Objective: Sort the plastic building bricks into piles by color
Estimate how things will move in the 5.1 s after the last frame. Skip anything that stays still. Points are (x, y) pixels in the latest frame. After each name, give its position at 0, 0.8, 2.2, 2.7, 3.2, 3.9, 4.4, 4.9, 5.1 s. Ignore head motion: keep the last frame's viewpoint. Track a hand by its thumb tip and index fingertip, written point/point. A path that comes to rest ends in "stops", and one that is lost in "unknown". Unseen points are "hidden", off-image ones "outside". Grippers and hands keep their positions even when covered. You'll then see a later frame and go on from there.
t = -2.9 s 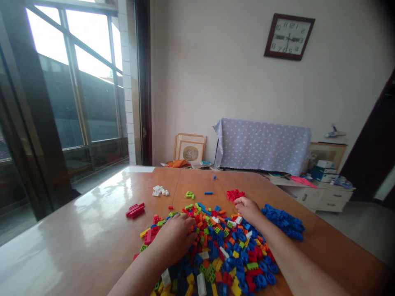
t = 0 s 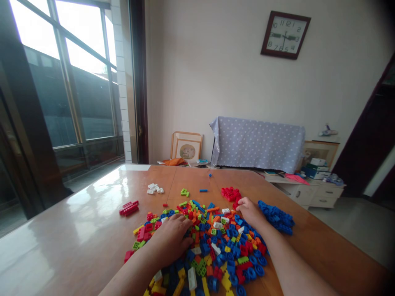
left hand: (192, 241)/(196, 227) (192, 241)/(196, 226) (191, 240)/(190, 233) (191, 240)/(192, 232) (190, 228)/(191, 225) (190, 234)/(194, 229) (184, 232)/(193, 228) (183, 231)/(191, 231) (180, 231)/(190, 230)
right hand: (240, 207)/(238, 205) (233, 208)/(229, 207) (224, 224)/(221, 226) (219, 228)/(218, 231) (224, 213)/(219, 210) (222, 220)/(215, 218) (223, 215)/(218, 212) stops

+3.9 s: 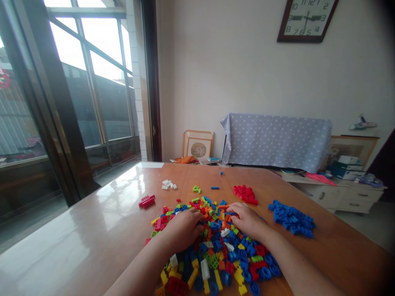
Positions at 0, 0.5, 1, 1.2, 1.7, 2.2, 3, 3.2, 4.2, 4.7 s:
white brick: (237, 219) (237, 219) (237, 219) (237, 219) (237, 219) (237, 220) (215, 209) (201, 207) (168, 189) (166, 189)
left hand: (202, 227)/(206, 223) (197, 225)/(205, 222) (196, 223)/(203, 224) (193, 224)/(202, 224) (191, 224)/(197, 223) (196, 214)/(198, 216) (195, 216)/(196, 217) (196, 216)/(198, 213) (156, 199)/(159, 195) (158, 202)/(159, 197)
right hand: (234, 217)/(227, 214) (235, 212)/(230, 209) (236, 210)/(231, 207) (236, 210)/(232, 208) (236, 211)/(232, 209) (237, 213)/(233, 209) (218, 204)/(215, 206) (205, 202)/(204, 205) (172, 195)/(175, 191) (169, 194)/(171, 191)

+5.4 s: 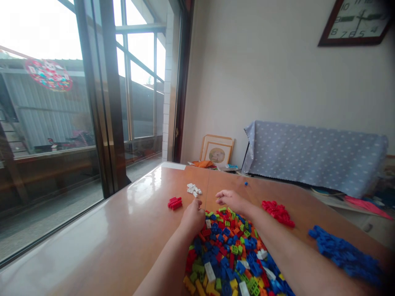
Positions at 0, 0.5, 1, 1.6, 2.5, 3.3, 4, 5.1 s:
lime green brick: hidden hidden hidden hidden (238, 219) (234, 208) (226, 202) (225, 201)
left hand: (200, 211)/(202, 204) (206, 217)/(208, 215) (214, 220)/(215, 221) (220, 223)/(219, 226) (221, 225)/(223, 224) (220, 225)/(220, 227) (220, 225)/(220, 227) (223, 223)/(224, 226)
right hand: (220, 201)/(215, 199) (224, 214)/(217, 213) (236, 216)/(228, 212) (246, 221)/(240, 220) (244, 223)/(238, 222) (238, 213)/(238, 213) (226, 202)/(227, 202) (256, 218)/(254, 216)

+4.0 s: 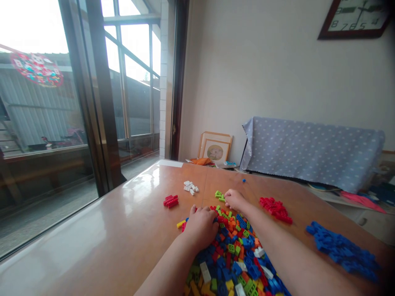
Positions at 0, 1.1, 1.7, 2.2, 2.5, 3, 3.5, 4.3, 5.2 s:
long orange brick: hidden (253, 219) (251, 220) (252, 222) (254, 225) (246, 228) (245, 237) (217, 196) (170, 209)
left hand: (216, 223)/(216, 225) (220, 222)/(220, 224) (221, 224)/(222, 226) (223, 225)/(221, 229) (226, 226)/(225, 229) (245, 234)/(248, 224) (241, 242)/(245, 240) (219, 201)/(214, 201) (172, 210)/(170, 209)
right hand: (223, 199)/(224, 199) (253, 215)/(252, 213) (257, 224)/(256, 223) (257, 227)/(254, 224) (259, 227)/(256, 225) (251, 234)/(247, 231) (249, 242)/(247, 241) (284, 229)/(282, 232) (276, 232)/(278, 237)

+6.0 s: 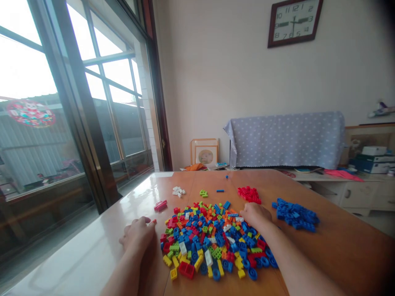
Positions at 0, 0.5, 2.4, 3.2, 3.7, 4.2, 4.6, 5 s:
left hand: (155, 219)/(150, 222) (153, 220)/(149, 221) (151, 221)/(150, 221) (153, 224)/(153, 223) (153, 222)/(152, 221) (154, 223)/(153, 220) (155, 224)/(156, 218) (157, 223)/(158, 217)
right hand: (244, 211)/(247, 214) (243, 206)/(247, 212) (215, 220)/(217, 226) (218, 219)/(218, 224) stops

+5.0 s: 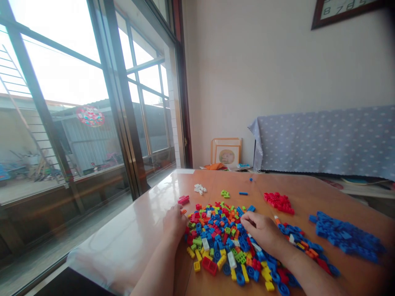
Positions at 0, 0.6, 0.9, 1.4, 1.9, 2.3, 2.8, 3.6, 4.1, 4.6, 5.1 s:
left hand: (181, 215)/(182, 209) (180, 214)/(179, 215) (179, 213)/(178, 212) (199, 209)/(201, 208) (209, 208)/(210, 216) (206, 200)/(207, 205) (214, 202)/(213, 204) (198, 199)/(198, 211) (219, 206)/(218, 209) (237, 209)/(234, 207) (241, 216)/(242, 212)
right hand: (244, 221)/(244, 226) (244, 220)/(243, 226) (244, 219)/(245, 226) (245, 219)/(246, 226) (246, 218)/(247, 226) (253, 212)/(255, 220) (252, 213)/(254, 221) (256, 211)/(257, 218) (273, 212)/(270, 213) (266, 221)/(267, 223) (266, 217)/(264, 219)

